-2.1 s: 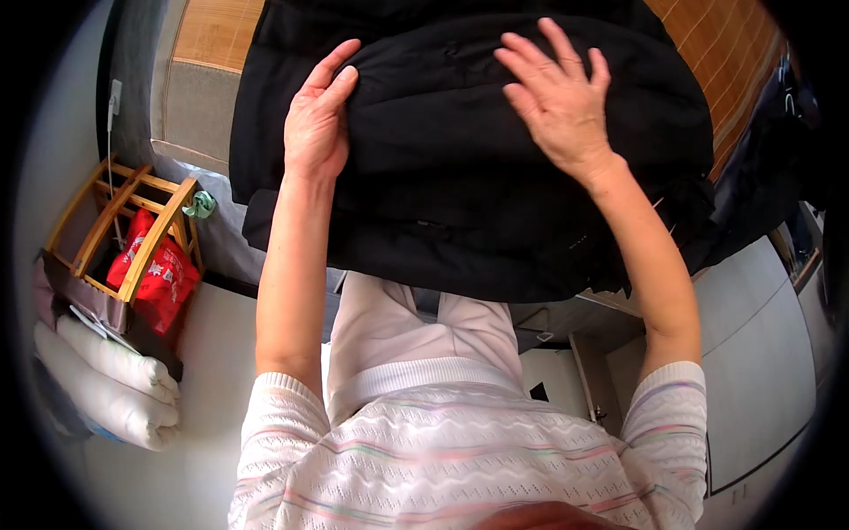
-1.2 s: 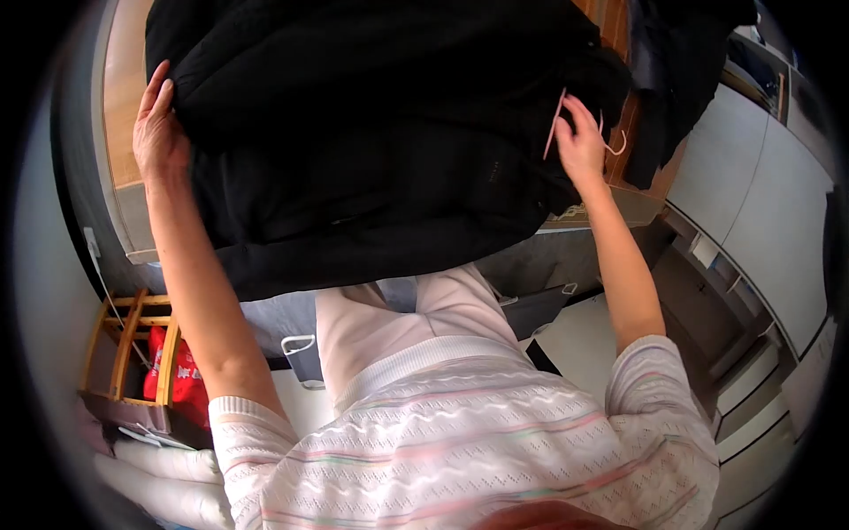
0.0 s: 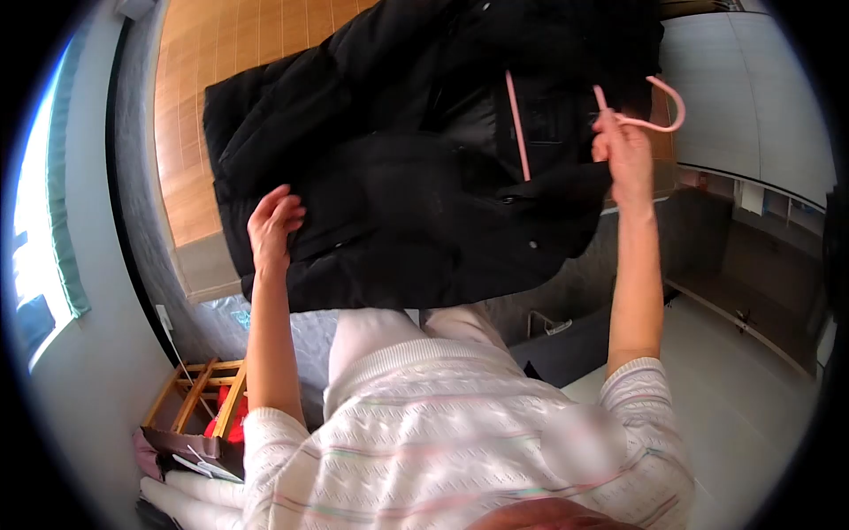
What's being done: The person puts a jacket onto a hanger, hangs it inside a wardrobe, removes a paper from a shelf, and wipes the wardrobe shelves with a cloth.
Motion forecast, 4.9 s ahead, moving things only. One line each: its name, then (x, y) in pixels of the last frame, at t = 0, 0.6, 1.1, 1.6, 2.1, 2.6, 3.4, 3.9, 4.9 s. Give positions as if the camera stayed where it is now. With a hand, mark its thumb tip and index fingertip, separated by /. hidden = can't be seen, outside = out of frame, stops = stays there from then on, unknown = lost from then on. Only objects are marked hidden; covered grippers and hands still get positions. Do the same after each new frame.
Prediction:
black jacket: (431, 166) (577, 257) (685, 351) (703, 358) (681, 351) (712, 313) (745, 254) (743, 193) (734, 85)
pink clothes hanger: (600, 119) (772, 342) (759, 366) (783, 340) (786, 335) (788, 332) (795, 271) (805, 212) (778, 95)
left hand: (288, 199)/(289, 188) (520, 274)/(528, 219) (633, 295)/(633, 289) (697, 271)/(697, 264) (663, 266)/(644, 264) (686, 247)/(679, 248) (711, 217)/(704, 215) (709, 191)/(702, 190) (764, 84)/(767, 85)
right hand: (604, 112)/(595, 128) (791, 358)/(771, 359) unknown

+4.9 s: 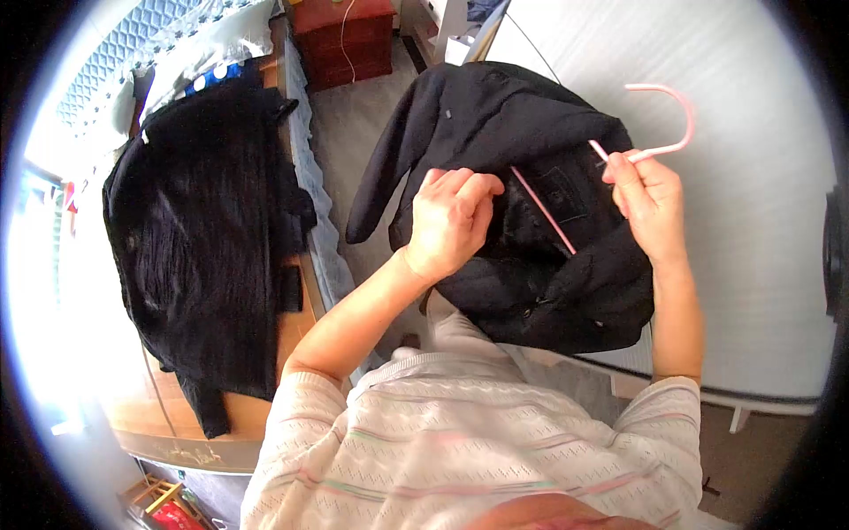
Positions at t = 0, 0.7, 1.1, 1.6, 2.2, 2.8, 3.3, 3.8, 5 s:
black jacket: (511, 212) outside outside outside outside outside outside outside outside
pink clothes hanger: (608, 166) outside outside outside outside outside hidden hidden hidden
left hand: (484, 194)/(495, 188) outside outside outside outside outside unknown
right hand: (616, 156)/(610, 182) outside outside outside/(513, 0) outside outside unknown

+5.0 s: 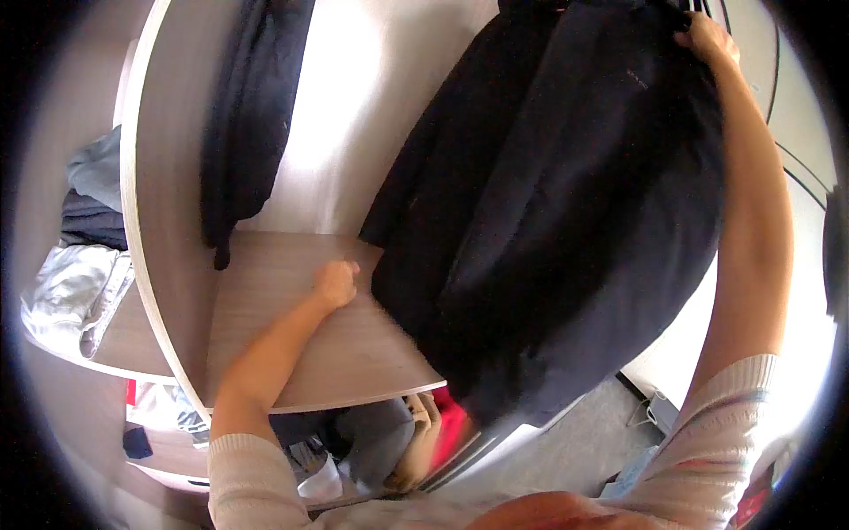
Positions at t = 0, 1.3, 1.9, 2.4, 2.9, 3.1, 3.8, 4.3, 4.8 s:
black jacket: (557, 212) (533, 139) (548, 156) (553, 181) (535, 220) (531, 230) (552, 236) (569, 250) (569, 250)
pink clothes hanger: hidden (591, 1) (576, 2) (573, 38) hidden hidden hidden hidden hidden
white printed paper: (452, 262) (452, 262) (452, 262) (452, 262) (452, 262) (452, 262) (452, 262) (452, 265) (474, 260)
left hand: (345, 287)/(353, 276) (371, 307)/(377, 302) (364, 308)/(372, 301) (365, 303)/(373, 294) (366, 304)/(376, 295) (365, 307)/(372, 297) (368, 300)/(376, 290) (373, 301)/(379, 294) (411, 297)/(415, 293)
right hand: (688, 36)/(686, 12) (625, 43)/(625, 40) (617, 32)/(619, 32) (628, 50)/(633, 45) (488, 125)/(493, 114) (504, 146)/(508, 133) (499, 192)/(498, 173) (429, 249)/(433, 239) (480, 268)/(475, 264)

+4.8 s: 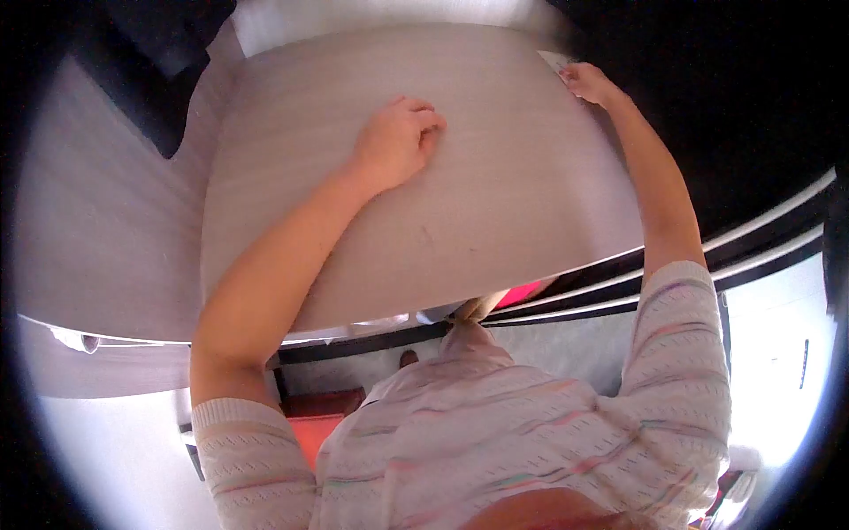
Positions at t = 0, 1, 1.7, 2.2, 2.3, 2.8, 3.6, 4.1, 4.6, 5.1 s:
white printed paper: (560, 66) (505, 131) (623, 245) (645, 329) (643, 335) (621, 410) (643, 480) (697, 436) (721, 424) (705, 417)
left hand: (432, 133)/(440, 126) (380, 128)/(387, 122) (456, 205)/(455, 154) (538, 220)/(602, 245) (559, 241)/(616, 264) (575, 341)/(583, 361) (597, 376)/(589, 375) (620, 309)/(614, 309) (685, 316)/(682, 314) (688, 288)/(685, 286)
right hand: (567, 83)/(561, 74) (566, 147)/(566, 130) (665, 301)/(662, 286) (680, 358)/(679, 343) (677, 364)/(674, 352) (629, 445)/(629, 437) (630, 499)/(630, 497) (682, 457)/(681, 456) (705, 441)/(707, 441) (683, 422)/(682, 422)

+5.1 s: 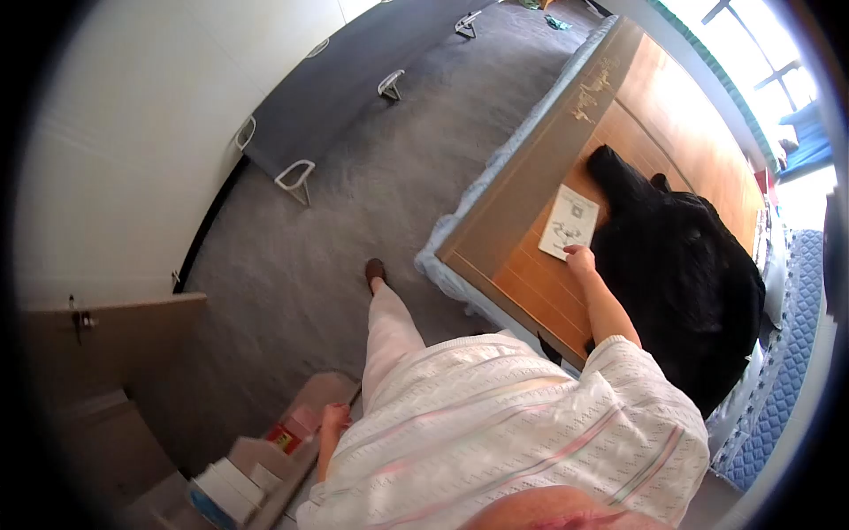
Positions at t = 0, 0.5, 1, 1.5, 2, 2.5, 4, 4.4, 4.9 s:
left hand: (347, 404)/(347, 404) (287, 155)/(287, 156) (371, 65)/(369, 68) outside outside outside (467, 55)/(463, 64) (504, 161)/(508, 166) (476, 278)/(475, 277)
right hand: (572, 257)/(566, 250) (543, 241)/(541, 240) (559, 77)/(558, 79) (570, 53)/(570, 58) (613, 25)/(613, 27) (606, 16)/(604, 17) outside (288, 91)/(288, 90) (200, 344)/(204, 344)

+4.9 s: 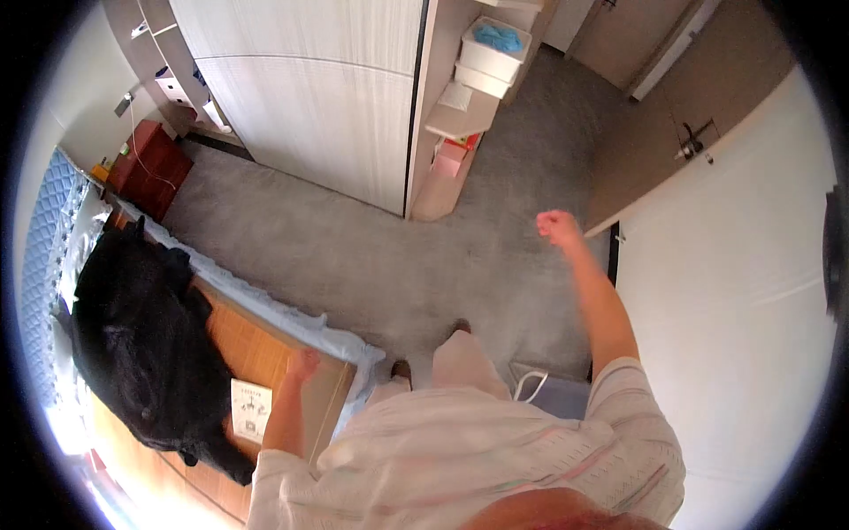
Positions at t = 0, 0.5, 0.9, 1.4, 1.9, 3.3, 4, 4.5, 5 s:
light blue cleaning cloth: (499, 38) (499, 38) (501, 40) (311, 152) (213, 101) (154, 75) outside outside outside
left hand: (314, 358)/(316, 358) (364, 329)/(362, 330) (352, 304)/(352, 305) (293, 151)/(297, 145) (180, 105)/(178, 103) (133, 59)/(134, 59) outside (159, 19)/(160, 18) (158, 20)/(159, 18)
right hand: (540, 217)/(538, 218) (520, 51)/(519, 50) (518, 33)/(520, 31) (308, 97)/(308, 97) (195, 73)/(193, 75) (172, 58)/(173, 61) outside outside outside

